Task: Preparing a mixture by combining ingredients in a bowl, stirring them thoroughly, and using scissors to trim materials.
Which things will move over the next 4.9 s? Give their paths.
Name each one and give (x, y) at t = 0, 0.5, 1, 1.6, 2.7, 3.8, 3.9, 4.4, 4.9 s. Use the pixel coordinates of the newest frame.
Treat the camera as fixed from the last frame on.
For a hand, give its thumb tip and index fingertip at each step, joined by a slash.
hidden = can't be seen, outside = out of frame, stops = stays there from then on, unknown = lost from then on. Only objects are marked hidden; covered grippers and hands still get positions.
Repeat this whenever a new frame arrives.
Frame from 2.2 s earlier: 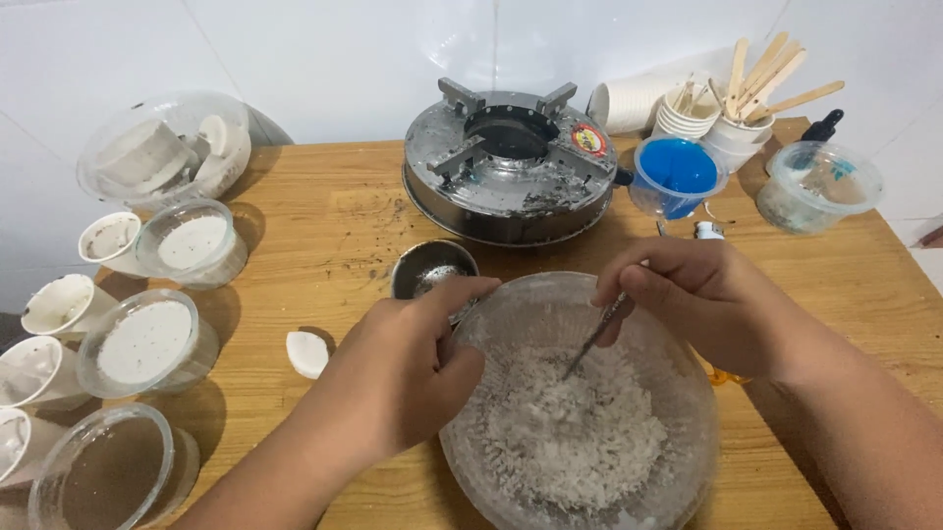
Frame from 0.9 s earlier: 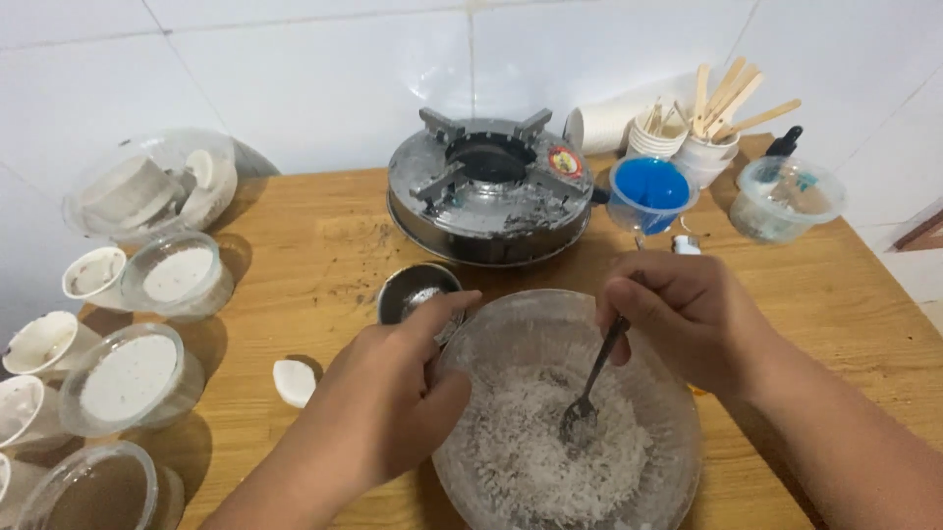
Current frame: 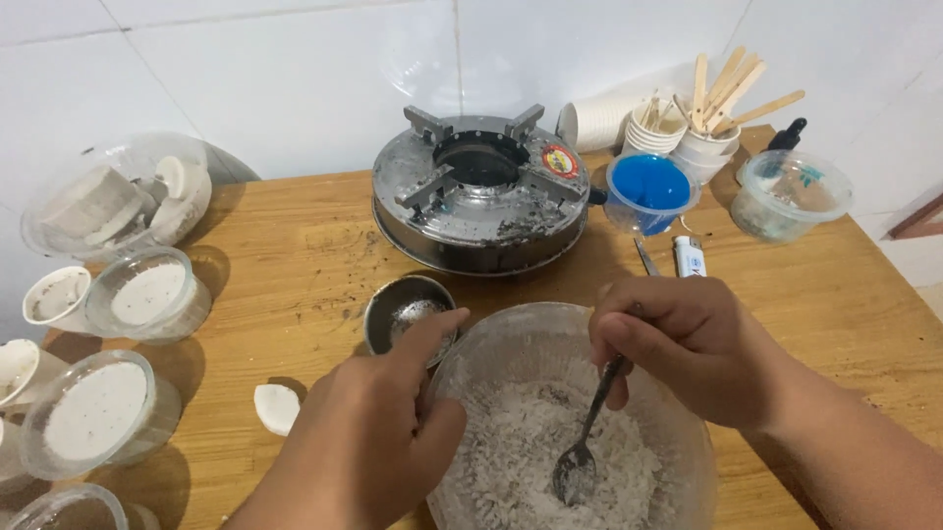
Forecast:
metal spoon: (591, 420) (583, 323) (588, 372) (580, 370) (571, 361) (570, 369) (569, 374) (564, 362) (594, 367)
left hand: (437, 404)/(462, 318) (443, 403)/(460, 317) (438, 405)/(467, 334) (434, 409)/(475, 318) stops
right hand: (610, 324)/(604, 363) (693, 301)/(641, 314) (662, 385)/(627, 377) (661, 405)/(624, 388) (636, 421)/(604, 390) (638, 393)/(606, 372) (632, 395)/(605, 381) (652, 380)/(606, 371) (693, 374)/(648, 373)

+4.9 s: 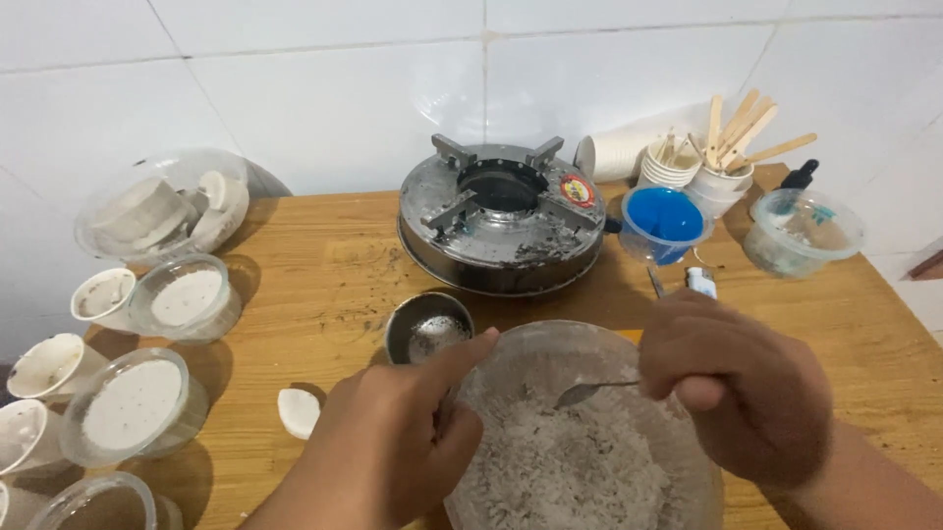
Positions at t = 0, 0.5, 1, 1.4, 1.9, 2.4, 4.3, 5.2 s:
metal spoon: (604, 386) (608, 376) (627, 392) (608, 410) (593, 369) (646, 374) stops
orange-handled scissors: hidden hidden hidden hidden hidden (701, 367) (677, 441) (656, 427)
left hand: (450, 418)/(496, 336) (451, 419)/(497, 340) (453, 408)/(498, 341) (456, 408)/(496, 342) (464, 418)/(495, 342) (448, 416)/(488, 340) (470, 418)/(489, 336) (478, 422)/(492, 336)
right hand: (697, 394)/(655, 394) (680, 382)/(644, 385) (697, 393)/(671, 406) (709, 410)/(667, 425) (640, 325)/(639, 344) (694, 295)/(668, 345) (737, 482)/(680, 408) (711, 461)/(657, 410)

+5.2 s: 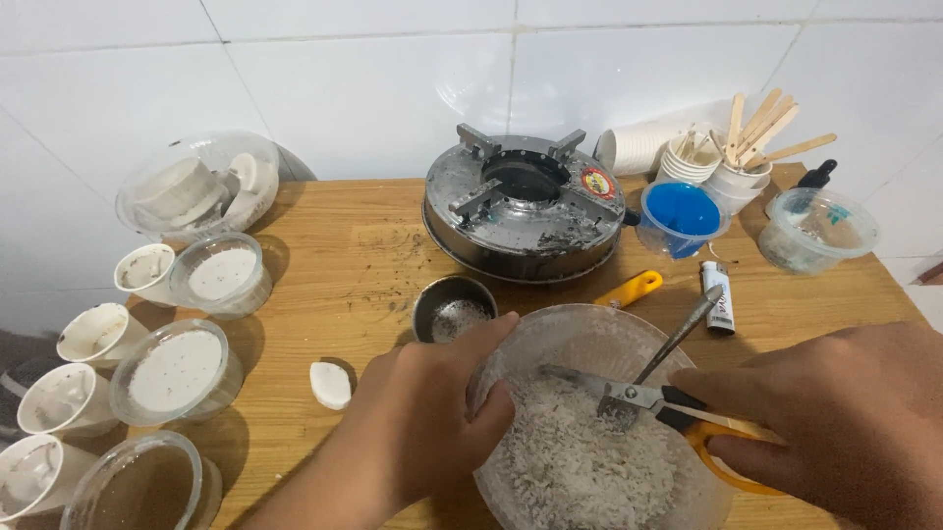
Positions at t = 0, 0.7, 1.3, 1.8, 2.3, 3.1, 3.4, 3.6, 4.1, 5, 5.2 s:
orange-handled scissors: (666, 406) (666, 415) (664, 413) (688, 371) (694, 353) (693, 359) (692, 363) (698, 364) (689, 369) (686, 393) (684, 385)
right hand: (718, 438)/(667, 390) (727, 452)/(681, 400) (721, 446)/(684, 396) (770, 405)/(705, 349) (825, 352)/(699, 314) (822, 354)/(700, 319) (824, 358)/(691, 332) (823, 368)/(705, 325) (797, 372)/(700, 332) (758, 427)/(707, 367) (753, 410)/(694, 361)

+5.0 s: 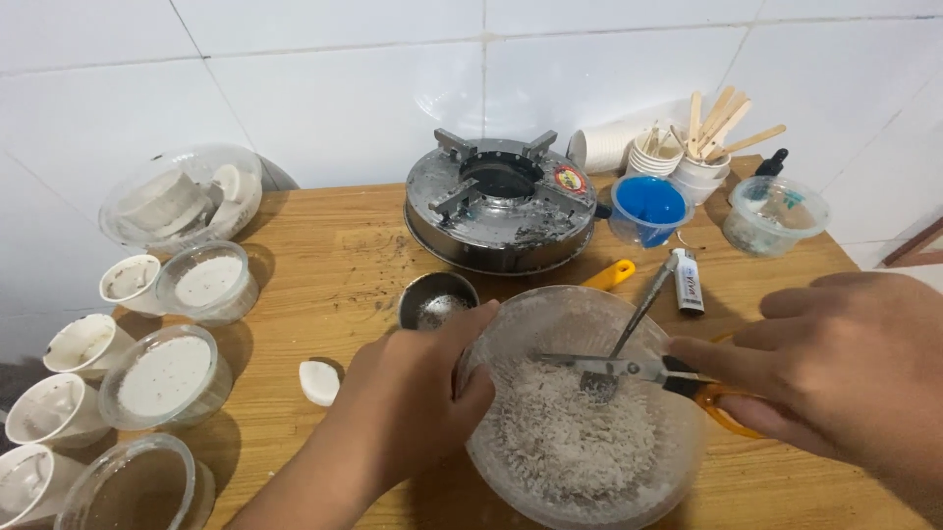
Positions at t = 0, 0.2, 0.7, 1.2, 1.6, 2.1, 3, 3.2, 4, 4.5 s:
orange-handled scissors: (660, 372) (659, 364) (648, 361) (636, 363) (647, 348) (648, 354) (641, 348) (660, 346) (698, 391) (806, 287)
left hand: (476, 373)/(493, 304) (478, 370)/(493, 301) (474, 375)/(494, 302) (475, 375)/(493, 302) (474, 375)/(492, 299) (471, 374)/(492, 300) (470, 376)/(490, 299) (468, 376)/(493, 300) (468, 379)/(494, 306) (457, 368)/(481, 301)
right hand: (727, 398)/(678, 346) (722, 383)/(666, 341) (708, 383)/(660, 332) (693, 343)/(668, 327) (724, 341)/(661, 313) (729, 341)/(660, 314) (719, 336)/(641, 311) (719, 362)/(665, 311) (740, 422)/(701, 359) (828, 340)/(819, 257)

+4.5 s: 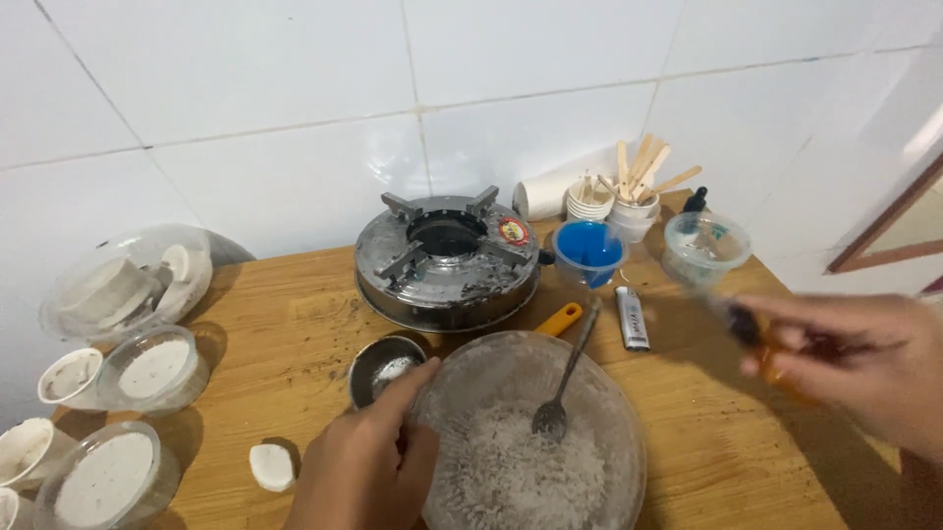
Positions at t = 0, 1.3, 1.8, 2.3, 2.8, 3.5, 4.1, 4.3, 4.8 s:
orange-handled scissors: (737, 318) (682, 232) (679, 234) (678, 242) (693, 228) (680, 230) stops
left hand: (415, 434)/(436, 361) (432, 427)/(432, 353) (437, 435)/(435, 353) (435, 436)/(438, 353) (441, 435)/(439, 354) stops
right hand: (764, 367)/(742, 290) (694, 253)/(680, 235) (692, 260)/(688, 244) (686, 255)/(686, 260) (694, 221)/(678, 260) (682, 221)/(666, 260) (701, 206)/(668, 259) (692, 211)/(669, 250) (696, 210)/(663, 253)

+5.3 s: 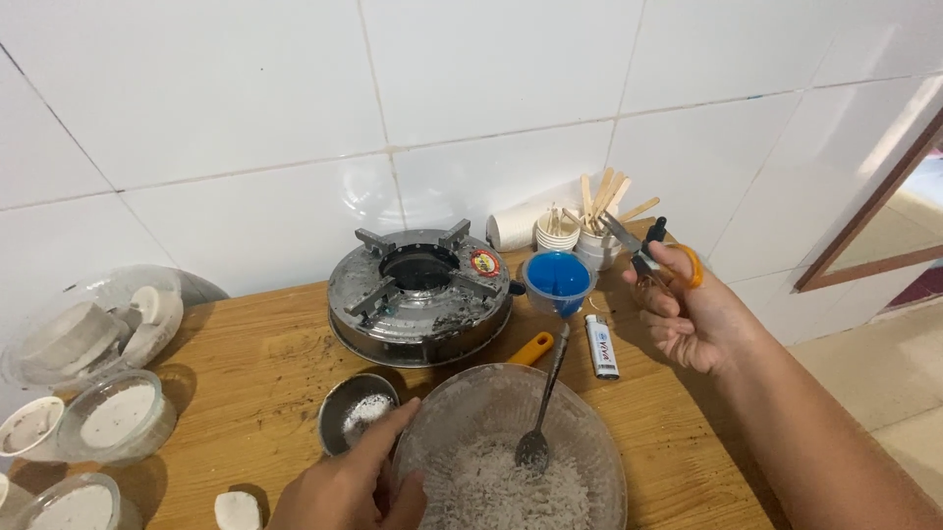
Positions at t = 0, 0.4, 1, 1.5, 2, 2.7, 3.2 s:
orange-handled scissors: (645, 255) (648, 248) (643, 269) (642, 270) (641, 271) (643, 393) (579, 388)
left hand: (418, 477)/(416, 391) (420, 475)/(416, 392) (421, 472)/(418, 391) (424, 467)/(415, 389) (429, 476)/(415, 391) (401, 470)/(401, 396) (357, 454)/(323, 374)
right hand: (651, 242)/(630, 278) (649, 268)/(648, 274) (642, 289)/(648, 289) (642, 291)/(652, 294) (645, 297)/(658, 294) (666, 414)/(659, 419) (604, 420)/(601, 405)

